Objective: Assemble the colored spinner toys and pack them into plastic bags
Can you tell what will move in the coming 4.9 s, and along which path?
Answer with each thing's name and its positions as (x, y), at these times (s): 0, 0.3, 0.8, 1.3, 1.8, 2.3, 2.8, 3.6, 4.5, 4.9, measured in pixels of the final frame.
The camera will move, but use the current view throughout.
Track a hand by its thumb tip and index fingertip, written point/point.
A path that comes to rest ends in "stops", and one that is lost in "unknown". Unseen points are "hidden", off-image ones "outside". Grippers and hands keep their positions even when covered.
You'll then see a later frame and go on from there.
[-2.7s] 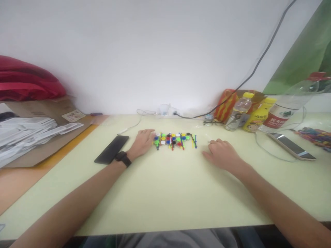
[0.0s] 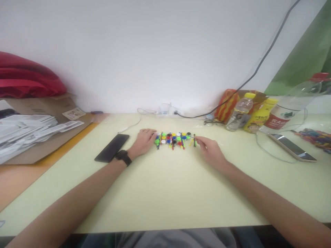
blue spinner stick: hidden hidden hidden (198, 140) (185, 155) (174, 160) (176, 161) (174, 157) stops
blue spinner disc: hidden hidden hidden (188, 141) (178, 159) (176, 160) (177, 160) (177, 157) stops
left hand: (157, 134)/(159, 134) (157, 134)/(159, 133) (156, 134)/(158, 134) (157, 134)/(159, 131) (180, 166)/(184, 153) (182, 164)/(177, 164) (181, 165)/(182, 162) (181, 162)/(182, 160) (183, 159)/(183, 157) (182, 159)/(182, 156)
right hand: (200, 142)/(194, 140) (202, 143)/(195, 140) (200, 143)/(193, 141) (203, 145)/(195, 142) (196, 155)/(188, 157) (183, 157)/(179, 159) (182, 159)/(181, 158) (181, 159)/(180, 156) stops

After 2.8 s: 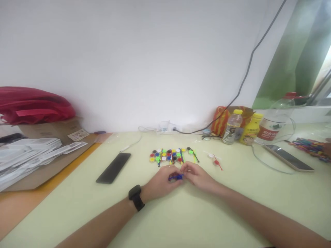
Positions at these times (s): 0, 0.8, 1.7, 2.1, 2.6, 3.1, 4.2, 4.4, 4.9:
blue spinner stick: (177, 177) (175, 173) (174, 171) (174, 172) (175, 173) (179, 174) (182, 172) stops
blue spinner disc: (178, 177) (178, 174) (177, 171) (177, 172) (177, 173) (179, 171) stops
left hand: (182, 182)/(183, 179) (182, 178)/(182, 176) (183, 175)/(183, 173) (183, 175)/(182, 172) (184, 177)/(184, 175) (180, 171)/(180, 169) stops
right hand: (183, 175)/(182, 174) (182, 175)/(180, 173) (182, 174)/(180, 173) (184, 176)/(180, 172) (184, 177)/(180, 171) (185, 169)/(182, 165) (183, 169)/(182, 166) (189, 161)/(199, 177) (182, 167)/(179, 160)

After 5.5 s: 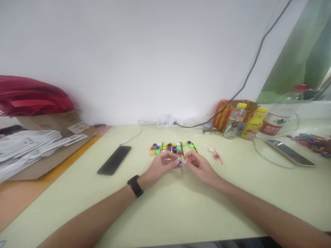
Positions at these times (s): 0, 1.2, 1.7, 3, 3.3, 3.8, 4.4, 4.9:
blue spinner stick: (182, 165) (181, 164) (180, 165) (205, 148) (204, 148) (208, 151) (205, 150) (212, 153)
left hand: (179, 163)/(178, 160) (179, 162)/(177, 161) (180, 163)/(178, 161) (183, 164)/(182, 164) (183, 165)/(182, 165) (183, 165)/(182, 165) (183, 165)/(182, 165) (170, 155)/(182, 164)
right hand: (184, 161)/(185, 162) (185, 159)/(189, 164) (182, 165)/(182, 164) (208, 148)/(213, 150) (202, 143)/(209, 152) (209, 145)/(205, 148) (212, 155)/(208, 153) (190, 164)/(189, 158)

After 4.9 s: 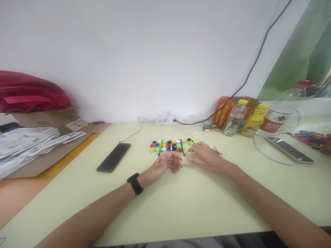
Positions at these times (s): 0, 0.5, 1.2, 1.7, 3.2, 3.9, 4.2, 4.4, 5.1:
yellow spinner stick: hidden hidden hidden (193, 160) (186, 151) (179, 152) hidden hidden hidden
left hand: (169, 153)/(182, 161) (177, 159)/(181, 160) (168, 174)/(169, 169) (175, 153)/(174, 169) (168, 156)/(174, 151) (166, 155)/(173, 157) (165, 157)/(174, 156) (166, 160)/(172, 164) (168, 159)/(167, 171)
right hand: (190, 162)/(189, 155) (192, 158)/(193, 161) (194, 157)/(191, 155) (195, 156)/(193, 159) (193, 160)/(190, 164) (193, 155)/(191, 158) (199, 149)/(197, 151) (198, 152)/(194, 153) (197, 150)/(189, 148)

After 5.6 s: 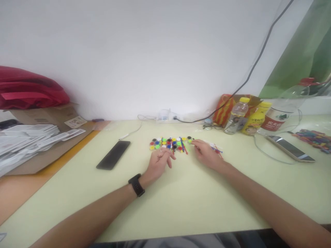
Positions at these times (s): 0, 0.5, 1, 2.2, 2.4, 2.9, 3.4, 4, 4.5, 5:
yellow spinner stick: hidden hidden hidden (179, 157) (178, 161) (176, 159) (174, 158) (173, 162) (179, 163) (181, 162)
left hand: (172, 152)/(172, 168) (174, 152)/(174, 170) (175, 154)/(175, 171) (181, 165)/(183, 158) (182, 164)/(182, 158) (184, 165)/(183, 161) (184, 164)/(182, 159) (182, 162)/(180, 161) (180, 157)/(183, 161) (182, 159)/(181, 159)
right hand: (196, 149)/(189, 146) (196, 149)/(190, 145) (195, 147)/(193, 148) (191, 161)/(188, 162) (188, 162)/(183, 158) (187, 162)/(184, 166) (187, 162)/(180, 166) (182, 163)/(182, 167) (183, 159)/(182, 162) (185, 158)/(182, 155)

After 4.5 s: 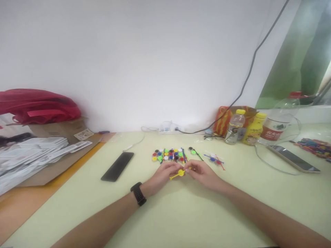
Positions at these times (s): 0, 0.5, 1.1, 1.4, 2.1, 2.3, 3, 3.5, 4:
yellow spinner stick: (180, 173) (183, 172) (183, 165) (183, 169) (182, 170) (181, 168) (185, 170) stops
yellow spinner disc: (181, 173) (183, 171) (183, 165) (182, 168) (182, 169) (181, 168) stops
left hand: (182, 166)/(184, 171) (183, 169)/(182, 169) (182, 168)/(181, 165) (182, 168)/(182, 164) (180, 167)/(181, 164) (180, 167)/(181, 165) (184, 169)/(183, 168) stops
right hand: (184, 169)/(184, 172) (186, 168)/(184, 165) (192, 160)/(201, 175) (189, 167)/(187, 151) (188, 168)/(184, 161) (187, 167)/(197, 176) (189, 169)/(189, 154) (186, 167)/(195, 176) (187, 166)/(187, 157)

